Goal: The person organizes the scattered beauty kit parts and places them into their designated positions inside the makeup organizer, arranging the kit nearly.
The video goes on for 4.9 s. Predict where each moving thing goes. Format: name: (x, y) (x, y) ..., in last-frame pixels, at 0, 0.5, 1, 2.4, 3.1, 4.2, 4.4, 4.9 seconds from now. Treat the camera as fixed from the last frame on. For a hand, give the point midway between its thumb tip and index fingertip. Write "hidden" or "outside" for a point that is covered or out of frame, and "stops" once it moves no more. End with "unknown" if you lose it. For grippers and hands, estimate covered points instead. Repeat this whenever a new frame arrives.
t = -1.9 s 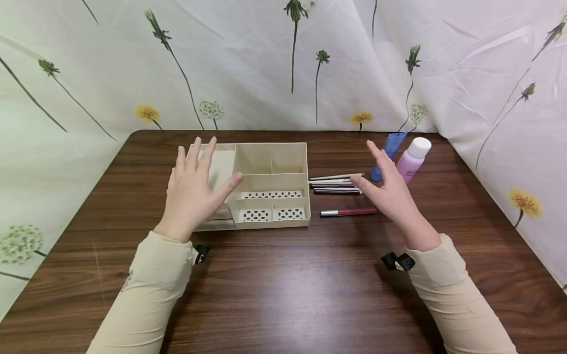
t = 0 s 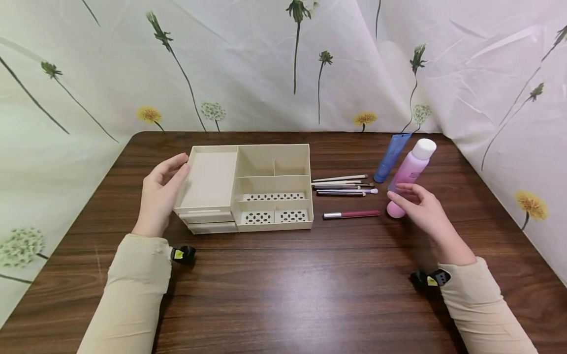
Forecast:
pink makeup sponge: (395, 209) (397, 206) (396, 208) (361, 186) (327, 184) (290, 192) (284, 196) (275, 202)
right hand: (380, 189) (377, 204) (379, 206) (346, 186) (313, 185) (276, 193) (269, 198) (260, 205)

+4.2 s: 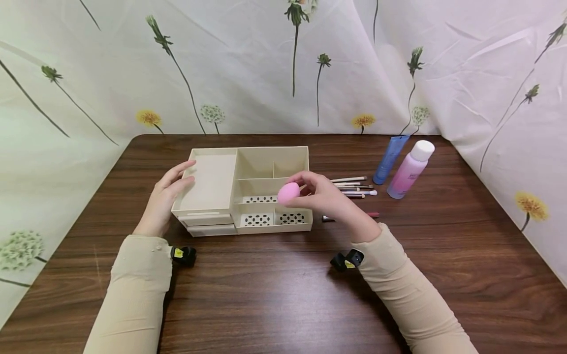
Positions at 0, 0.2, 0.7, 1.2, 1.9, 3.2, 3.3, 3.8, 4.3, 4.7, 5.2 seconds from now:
pink makeup sponge: (289, 194) (283, 198) (274, 205) (268, 211) (264, 214) (250, 216) stops
red pencil with silver cap: (372, 215) (372, 215) (372, 215) (372, 215) (372, 215) (372, 215) (372, 215) (372, 215) (372, 215) (372, 215) (347, 214)
right hand: (276, 195) (268, 200) (259, 207) (254, 212) (252, 216) (258, 213) (260, 214) (282, 213) (306, 212) (319, 214) (331, 219)

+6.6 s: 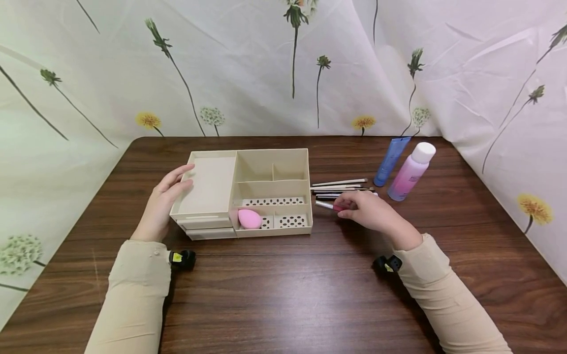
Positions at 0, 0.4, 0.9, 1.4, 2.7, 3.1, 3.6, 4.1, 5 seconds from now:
red pencil with silver cap: (340, 208) (335, 205) (320, 199) (302, 195) (270, 196) (270, 195) (272, 196) (268, 203) (268, 203)
right hand: (326, 211) (320, 208) (305, 202) (288, 198) (256, 199) (257, 197) (258, 198) (260, 199) (277, 181)

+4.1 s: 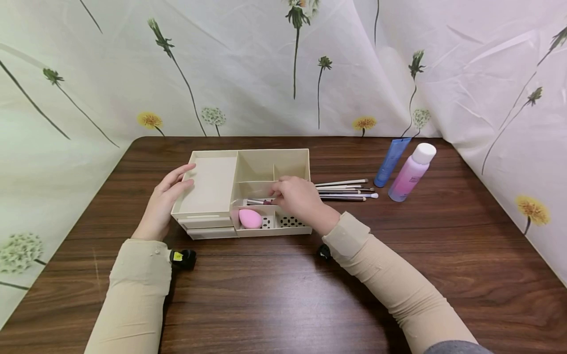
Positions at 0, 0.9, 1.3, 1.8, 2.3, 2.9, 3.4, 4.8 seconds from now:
black-handled makeup brush: (342, 199) (342, 199) (342, 199) (342, 199) (342, 199) (339, 202) (340, 217) (338, 231)
right hand: (260, 198) (277, 181) (299, 169) (317, 175) (325, 181) (326, 185) stops

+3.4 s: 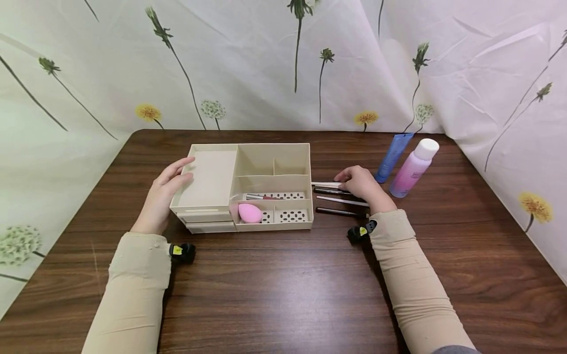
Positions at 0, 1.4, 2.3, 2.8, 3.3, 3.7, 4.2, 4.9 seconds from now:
cream-handled makeup brush: (336, 184) (336, 180) (340, 165) (340, 156) (329, 154) (319, 154) (299, 157) (262, 161)
black-handled makeup brush: (340, 212) (338, 226) stops
right hand: (326, 183) (326, 181) (330, 168) (330, 159) (318, 156) (308, 157) (287, 157) (246, 160)

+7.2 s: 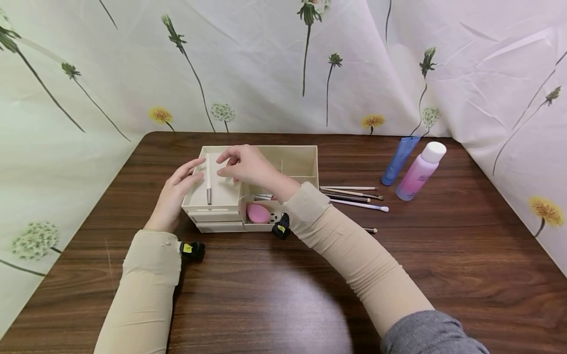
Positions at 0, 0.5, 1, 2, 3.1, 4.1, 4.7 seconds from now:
right hand: (207, 169) (214, 166) (228, 165) (274, 172) (314, 175) (327, 180) (332, 183)

